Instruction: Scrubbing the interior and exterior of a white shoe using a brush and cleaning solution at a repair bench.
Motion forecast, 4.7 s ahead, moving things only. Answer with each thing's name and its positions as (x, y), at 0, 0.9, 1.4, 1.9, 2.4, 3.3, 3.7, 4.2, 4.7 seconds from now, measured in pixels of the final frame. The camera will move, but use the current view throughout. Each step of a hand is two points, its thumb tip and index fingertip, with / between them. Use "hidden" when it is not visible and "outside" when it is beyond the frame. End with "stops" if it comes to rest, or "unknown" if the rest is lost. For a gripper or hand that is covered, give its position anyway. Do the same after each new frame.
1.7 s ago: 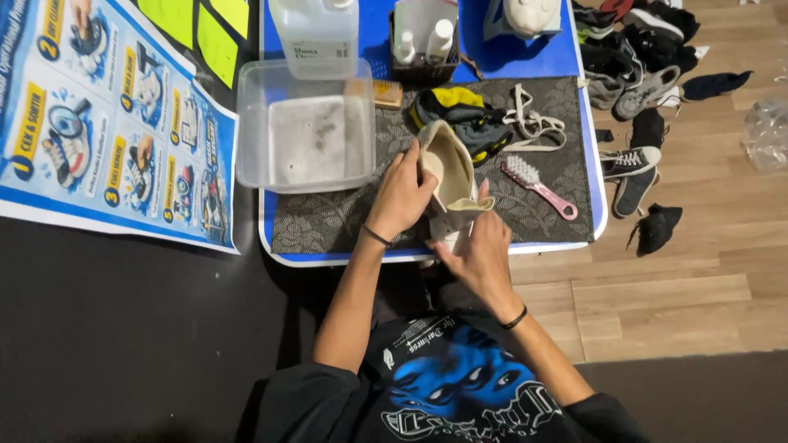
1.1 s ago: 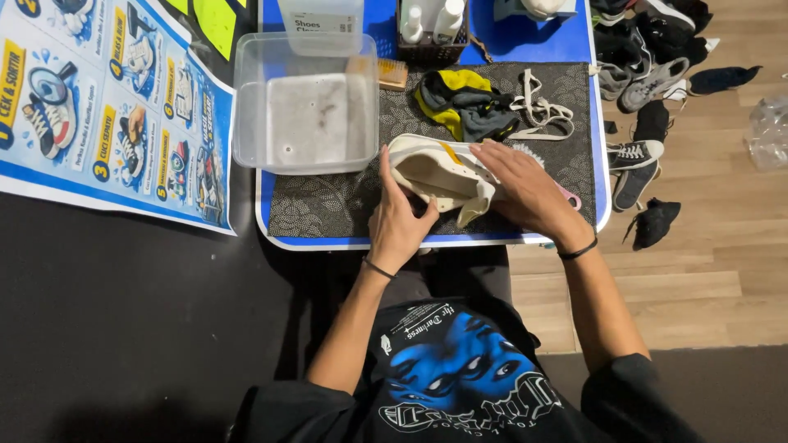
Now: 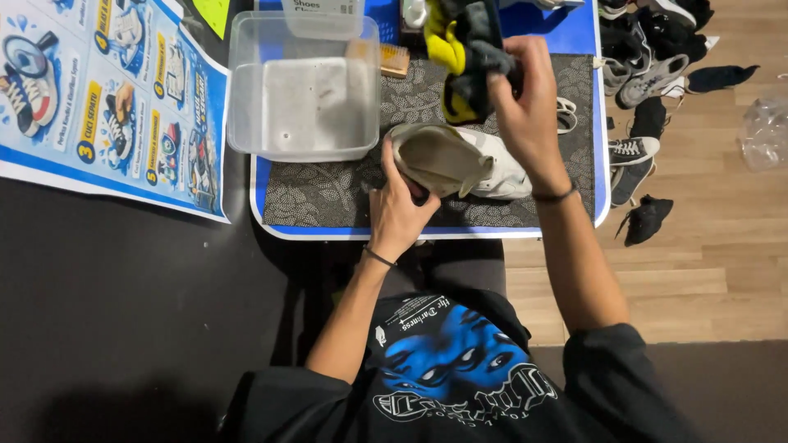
white sneaker with orange stripe: (461, 162) (477, 164) (459, 106) (457, 132) (459, 139) (464, 137) (467, 133) stops
yellow and gray cloth: (468, 55) (403, 160) (417, 165) (446, 180) (453, 193) (457, 193) (454, 189) (446, 184) (443, 185)
left hand: (436, 194)/(387, 136) (401, 194)/(402, 162) (423, 211)/(418, 191) (440, 196)/(437, 158) (427, 212)/(449, 167) (432, 193)/(446, 167) (424, 184)/(426, 142) (424, 177)/(428, 143) (425, 176)/(429, 144)
right hand: (498, 75)/(496, 59) (428, 188)/(423, 182) (431, 161)/(426, 162) (447, 215)/(455, 200) (444, 202)/(444, 190) (451, 222)/(447, 190) (450, 211)/(475, 173) (439, 215)/(447, 189) (446, 205)/(453, 171)

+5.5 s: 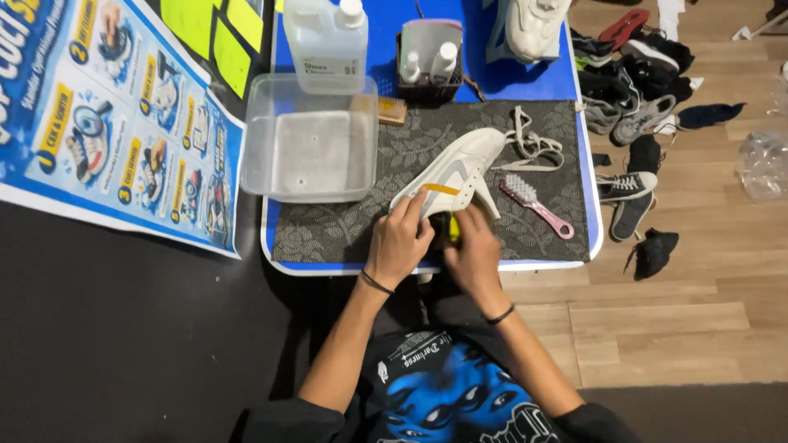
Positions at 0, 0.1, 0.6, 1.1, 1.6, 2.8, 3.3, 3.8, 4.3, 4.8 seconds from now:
white sneaker with orange stripe: (452, 176) (451, 174) (450, 178) (452, 185) (452, 183) (453, 188) (451, 186) (449, 182) (443, 193) (458, 176)
yellow and gray cloth: (448, 229) (433, 232) (455, 238) (452, 236) (466, 276) (539, 131) stops
pink scrub brush: (536, 204) (536, 204) (536, 204) (536, 204) (536, 204) (535, 207) (537, 207) (572, 202) (404, 147) (329, 129)
left hand: (425, 221)/(427, 191) (425, 220)/(427, 189) (424, 220)/(426, 190) (422, 223)/(426, 196) (421, 221)/(424, 192) (435, 228)/(428, 198) (428, 227)/(418, 196) (416, 225)/(414, 193) (423, 235)/(417, 193) (417, 236)/(414, 201)
right hand: (450, 245)/(452, 208) (434, 246)/(435, 222) (455, 252)/(451, 218) (445, 258)/(431, 235) (480, 280)/(477, 253) (552, 231)/(565, 218) (555, 231)/(572, 227) (595, 227)/(598, 231) (430, 153)/(427, 147) (350, 143)/(350, 147)

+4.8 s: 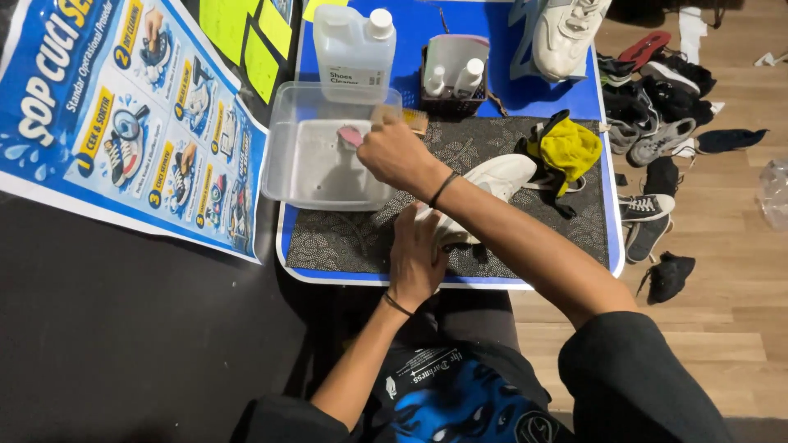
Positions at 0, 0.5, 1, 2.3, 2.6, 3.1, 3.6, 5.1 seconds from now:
white sneaker with orange stripe: (483, 192) (480, 193) (481, 194) (483, 194) (483, 192) (474, 207) (470, 208) (473, 201)
right hand: (374, 153)/(375, 157) (357, 174)/(361, 178) (361, 174)/(362, 178) (358, 175)/(358, 178) (360, 167)/(361, 173) (352, 121)/(366, 125) (366, 120)/(372, 117) (372, 105)/(385, 107)

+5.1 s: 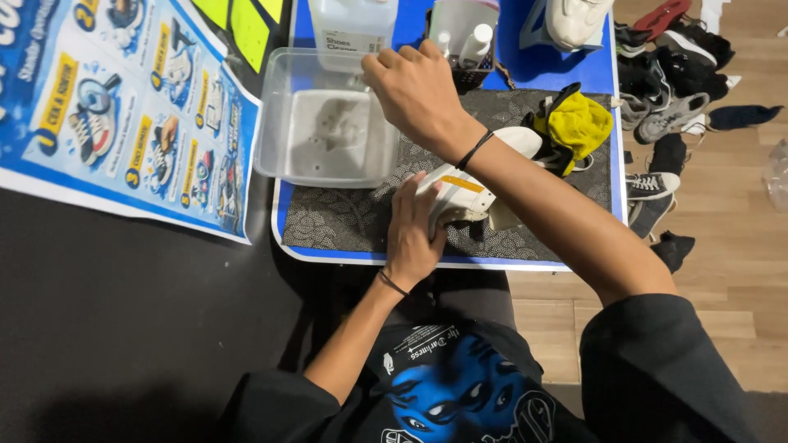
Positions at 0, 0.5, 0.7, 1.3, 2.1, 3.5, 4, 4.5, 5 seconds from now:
white sneaker with orange stripe: (473, 180) (480, 178) (476, 170) (496, 135) (498, 135) (486, 166) (494, 184) (477, 178) (460, 178)
pink scrub brush: (357, 101) (360, 103) (365, 83) (553, 66) (491, 200) (457, 237) (460, 240) (463, 243) (465, 245)
left hand: (438, 225)/(438, 185) (473, 206)/(486, 184) (477, 200)/(485, 173) (465, 170)/(470, 148) (469, 175)/(478, 154) (434, 212)/(433, 173) (443, 230)/(448, 190) (432, 229)/(436, 194) (423, 236)/(423, 199)
right hand: (367, 73)/(381, 76) (366, 86)/(384, 82) (383, 62)/(391, 73) (623, 61)/(634, 101) (504, 233)/(496, 214) (490, 259)/(472, 248) (491, 262)/(476, 264) (489, 263)/(483, 263) (475, 247)/(456, 238)

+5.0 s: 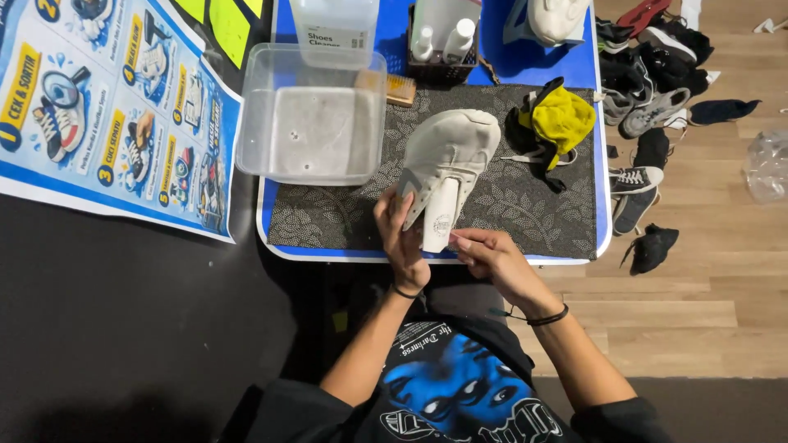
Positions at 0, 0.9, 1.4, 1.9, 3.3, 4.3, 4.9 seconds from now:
white sneaker with orange stripe: (446, 172) (458, 173) (464, 151) (428, 146) (449, 133) (453, 156) (435, 164)
pink scrub brush: (453, 240) (458, 230) (461, 224) (453, 205) (501, 194) (478, 217) (470, 212)
left hand: (409, 230)/(409, 193) (412, 220)/(418, 191) (408, 210)/(425, 178) (420, 195)/(388, 166) (438, 190)/(401, 134) (442, 198)/(412, 163) (433, 195)/(382, 151)
right hand: (462, 241)/(444, 233) (464, 256)/(464, 258) (470, 234)/(456, 217) (497, 215)/(466, 206) (533, 228)/(501, 202) (482, 235)/(468, 214) (502, 242)/(477, 218)

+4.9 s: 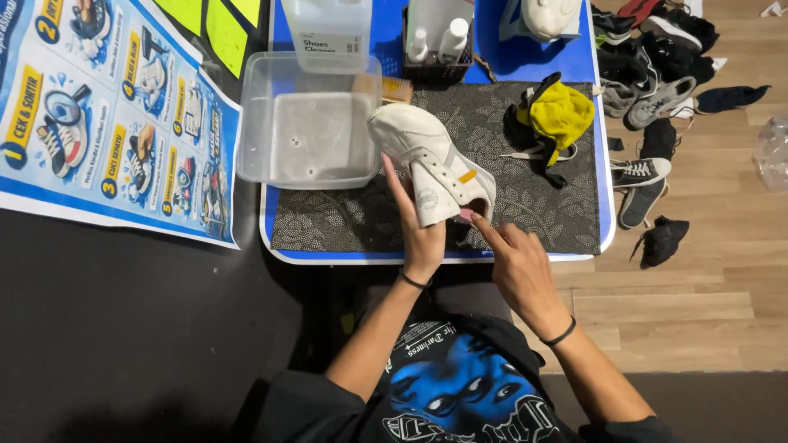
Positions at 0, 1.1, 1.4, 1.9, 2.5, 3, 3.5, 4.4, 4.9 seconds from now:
white sneaker with orange stripe: (431, 166) (457, 155) (471, 161) (484, 166) (459, 129) (470, 125) (496, 137) (501, 142) (508, 152)
yellow and gray cloth: (554, 117) (554, 117) (557, 116) (609, 52) (570, 156) hidden hidden hidden hidden
pink scrub brush: (465, 214) (514, 190) (529, 218) (529, 218) (529, 218) (529, 218) hidden hidden hidden
left hand: (431, 197)/(378, 156) (457, 177)/(497, 163) (469, 182)/(511, 174) (480, 192)/(510, 182) (499, 186)/(492, 137) (509, 166)/(504, 137) (510, 173)/(522, 159) (517, 177)/(526, 159) (515, 187)/(526, 171)
right hand: (502, 241)/(476, 218) (519, 198)/(532, 181) (542, 148)/(587, 92) (630, 68)/(637, 53) (581, 166)/(633, 127) (471, 189)/(476, 167) (467, 190)/(471, 168) (509, 231)/(511, 213) (504, 240)/(506, 223)

